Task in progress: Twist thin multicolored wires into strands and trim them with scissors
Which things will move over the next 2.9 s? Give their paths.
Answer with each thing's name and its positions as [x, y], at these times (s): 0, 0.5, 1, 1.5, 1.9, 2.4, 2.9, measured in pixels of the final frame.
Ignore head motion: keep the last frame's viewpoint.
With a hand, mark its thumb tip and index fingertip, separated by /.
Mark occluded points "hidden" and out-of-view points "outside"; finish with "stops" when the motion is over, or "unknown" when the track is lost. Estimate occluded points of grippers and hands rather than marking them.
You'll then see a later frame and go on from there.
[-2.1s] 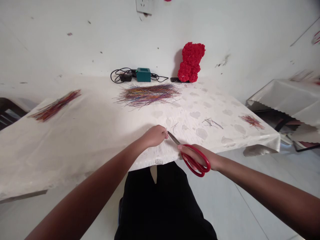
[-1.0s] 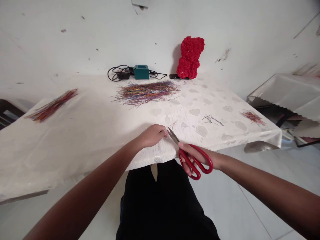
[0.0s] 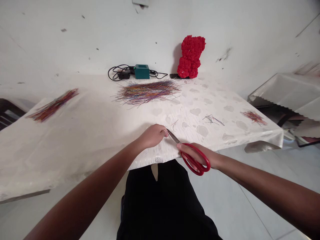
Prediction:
right hand: [178, 144]/[186, 158] [176, 141]/[182, 159] [177, 141]/[184, 160] [177, 141]/[181, 160] [177, 142]/[180, 160] [177, 141]/[182, 162] [177, 143]/[179, 165]

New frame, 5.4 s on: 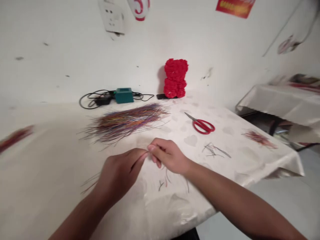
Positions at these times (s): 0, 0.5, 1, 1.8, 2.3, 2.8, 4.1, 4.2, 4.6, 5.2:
small bunch of thin multicolored wires: [146, 153] [135, 143] [102, 187] [153, 129] [149, 128] [149, 130] [148, 133] [148, 133] [148, 132] [151, 131]
left hand: [142, 157]/[146, 159] [125, 146]/[133, 151] [107, 114]/[126, 126] [138, 161]/[140, 169] [137, 161]/[140, 171] [135, 163]/[134, 175] [134, 170]/[134, 175] [133, 171]/[136, 174] [132, 172]/[135, 172] [131, 173]/[132, 176]
right hand: [148, 147]/[153, 158] [140, 151]/[143, 153] [109, 179]/[125, 185] [137, 145]/[150, 156] [135, 151]/[144, 163] [134, 152]/[144, 164] [130, 156]/[144, 167] [130, 157]/[143, 168] [130, 158]/[142, 170] [130, 160]/[142, 173]

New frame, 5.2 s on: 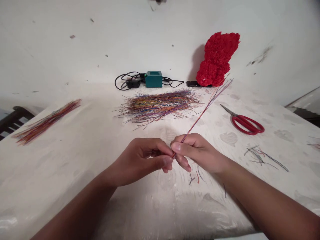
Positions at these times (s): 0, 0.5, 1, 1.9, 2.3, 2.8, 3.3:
small bunch of thin multicolored wires: [200, 117] [204, 117] [216, 114] [226, 148] [220, 141] [224, 136] [222, 136]
left hand: [172, 159]/[173, 163] [172, 159]/[173, 163] [172, 154]/[169, 165] [167, 155]/[169, 152] [166, 152]/[172, 152] [169, 159]/[172, 158] [167, 160]/[171, 163]
right hand: [172, 145]/[182, 161] [172, 146]/[182, 163] [170, 146]/[181, 163] [176, 147]/[182, 164] [179, 143]/[184, 164] [176, 148]/[185, 171] [176, 149]/[185, 174]

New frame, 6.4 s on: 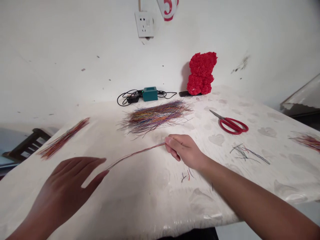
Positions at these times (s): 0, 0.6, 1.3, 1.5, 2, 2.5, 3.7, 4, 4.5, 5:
small bunch of thin multicolored wires: [138, 153] [167, 138] [144, 147] [140, 148] [139, 150] [139, 150] [139, 153] [139, 152] [138, 153] [138, 154]
right hand: [166, 137]/[170, 153] [169, 133]/[176, 150] [164, 140]/[168, 151] [168, 139]/[167, 152] [166, 138]/[167, 150] [163, 144]/[166, 153] [165, 142]/[165, 157] [164, 142]/[166, 159] [163, 144]/[167, 160] [160, 147]/[166, 161]

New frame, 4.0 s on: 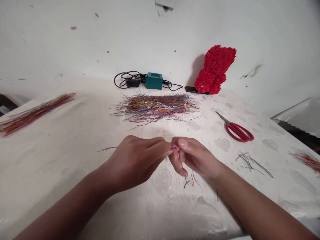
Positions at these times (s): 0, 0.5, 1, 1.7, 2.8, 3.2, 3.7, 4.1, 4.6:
small bunch of thin multicolored wires: [142, 147] [142, 149] [139, 149] [171, 135] [168, 113] [189, 131] [192, 132] [194, 130] [193, 129]
left hand: [163, 151]/[161, 159] [163, 151]/[160, 159] [161, 151]/[157, 158] [158, 140]/[158, 144] [152, 126]/[154, 135] [169, 144]/[168, 155] [168, 144]/[167, 155] [168, 146]/[164, 157] [167, 147]/[164, 159]
right hand: [178, 140]/[176, 161] [176, 142]/[177, 162] [170, 145]/[174, 163] [199, 121]/[206, 135] [196, 125]/[194, 134] [171, 137]/[182, 156] [174, 135]/[184, 154] [175, 134]/[182, 152] [170, 137]/[178, 154]

